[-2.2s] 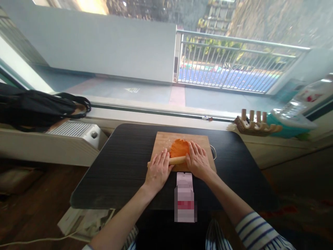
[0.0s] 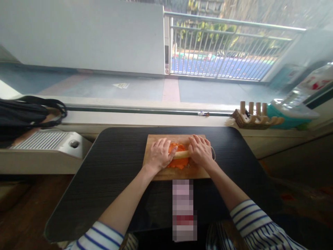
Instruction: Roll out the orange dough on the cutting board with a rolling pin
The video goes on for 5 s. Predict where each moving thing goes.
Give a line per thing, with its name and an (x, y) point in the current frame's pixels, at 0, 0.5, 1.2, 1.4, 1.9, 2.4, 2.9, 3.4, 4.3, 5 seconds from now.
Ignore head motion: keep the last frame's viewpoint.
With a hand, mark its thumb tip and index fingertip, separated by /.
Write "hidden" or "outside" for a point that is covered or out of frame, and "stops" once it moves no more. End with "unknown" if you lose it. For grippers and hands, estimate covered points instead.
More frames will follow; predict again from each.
wooden rolling pin: (178, 155) (179, 161) (184, 141) (185, 136) (181, 134) (184, 139) (181, 156) (183, 158) (184, 151) (184, 150)
left hand: (176, 148)/(170, 143) (177, 165)/(172, 156) (162, 154)/(159, 151) (164, 157)/(162, 152) (168, 157)/(166, 149) (173, 162)/(172, 150) (173, 149)/(169, 141) (175, 150)/(174, 144) (177, 142)/(175, 132) (177, 138)/(175, 130)
right hand: (191, 144)/(189, 138) (193, 153)/(194, 157) (195, 141)/(195, 151) (186, 149)/(190, 148) (187, 146)/(187, 147) (191, 150)/(193, 152) (195, 161)/(194, 156) (191, 163)/(192, 158) (195, 141)/(191, 138) (197, 137)/(193, 130)

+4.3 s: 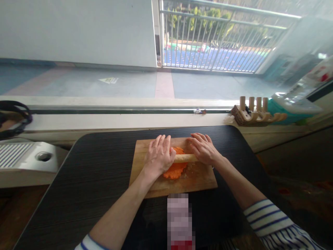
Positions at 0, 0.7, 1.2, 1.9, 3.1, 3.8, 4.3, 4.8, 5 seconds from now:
wooden rolling pin: (180, 158) (180, 156) (180, 162) (179, 154) (178, 153) (177, 150) stops
left hand: (171, 148)/(169, 136) (171, 144)/(168, 133) (172, 153)/(170, 140) (170, 139)/(168, 130) (169, 138)/(167, 129) (168, 133)/(167, 127) stops
right hand: (192, 145)/(187, 141) (194, 140)/(190, 132) (195, 151)/(191, 142) (194, 138)/(191, 130) (190, 139)/(187, 132) (189, 135)/(185, 129) stops

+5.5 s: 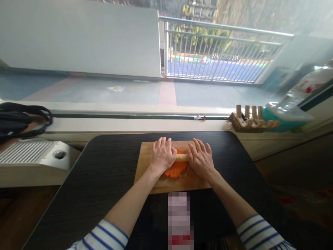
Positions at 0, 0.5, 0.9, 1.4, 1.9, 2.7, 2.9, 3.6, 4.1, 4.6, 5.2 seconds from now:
wooden rolling pin: (180, 158) (180, 165) (175, 170) (172, 169) (169, 164) (169, 165) (169, 162) (168, 162) (167, 162) (167, 161) (166, 159)
left hand: (172, 147)/(170, 139) (177, 165)/(171, 152) (170, 177)/(166, 171) (169, 176)/(164, 165) (166, 167)/(161, 156) (166, 167)/(158, 154) (163, 163)/(156, 152) (159, 157)/(154, 148) (158, 157)/(153, 148) (158, 155)/(154, 147) (155, 149)/(152, 141)
right hand: (190, 151)/(189, 145) (189, 169)/(188, 160) (189, 169)/(186, 161) (183, 156)/(181, 151) (175, 145)/(172, 142) (175, 144)/(173, 140) (174, 143)/(172, 138) (175, 142)/(173, 138) (177, 143)/(174, 139) (178, 145)/(176, 142) (179, 145)/(177, 141)

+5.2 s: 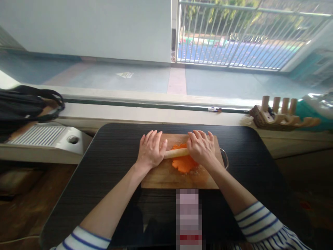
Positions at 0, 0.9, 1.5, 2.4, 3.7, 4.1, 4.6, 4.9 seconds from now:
wooden rolling pin: (176, 153) (176, 153) (175, 150) (176, 147) (178, 142) (178, 143) (180, 149) (181, 155)
left hand: (165, 142)/(162, 133) (164, 140)/(162, 132) (165, 134)/(162, 127) (168, 127)/(165, 122) (170, 122)/(166, 120) (169, 123)/(167, 128) (173, 146)/(171, 143) (175, 162)/(172, 155)
right hand: (191, 139)/(188, 135) (191, 141)/(189, 137) (192, 142)/(190, 138) (192, 142)/(190, 136) (193, 134)/(191, 131) (194, 133)/(193, 129) (193, 142)/(191, 138) (198, 148)/(196, 149)

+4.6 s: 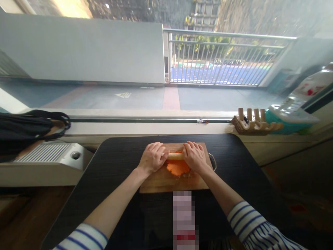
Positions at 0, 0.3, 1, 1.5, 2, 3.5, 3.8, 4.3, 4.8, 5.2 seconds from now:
wooden rolling pin: (174, 156) (175, 161) (180, 173) (182, 169) (180, 168) (175, 162) (173, 161) (171, 160) (172, 158) (171, 157)
left hand: (168, 153)/(166, 151) (170, 167)/(167, 161) (178, 180)/(171, 174) (182, 177)/(176, 161) (183, 173)/(172, 157) (165, 154)/(164, 153) (163, 151)/(163, 152) (163, 148)/(162, 152) (162, 156)/(160, 151) (160, 151)/(157, 145)
right hand: (185, 149)/(184, 146) (189, 153)/(188, 155) (193, 157)/(192, 161) (191, 155)/(187, 152) (188, 151)/(184, 146) (182, 142)/(180, 139) (181, 140)/(180, 138) stops

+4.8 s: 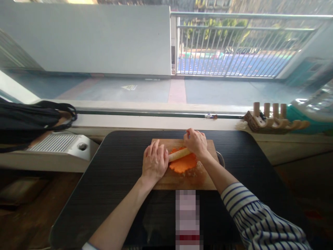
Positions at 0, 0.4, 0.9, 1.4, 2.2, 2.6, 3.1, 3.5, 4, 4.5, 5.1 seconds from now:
wooden rolling pin: (177, 155) (176, 153) (175, 152) (174, 151) (174, 145) (174, 147) (180, 150) (190, 140) (185, 147) (184, 168) (185, 162)
left hand: (166, 153)/(164, 146) (164, 147)/(161, 140) unknown
right hand: (188, 134)/(187, 134) (187, 134)/(184, 133) (187, 134)/(186, 132) (187, 132)/(187, 131) (188, 134)/(187, 133) (186, 146)/(186, 145) (194, 155)/(192, 148) (201, 152)/(198, 152) (198, 162)/(195, 160) (198, 173)/(194, 166) (198, 157)/(197, 147)

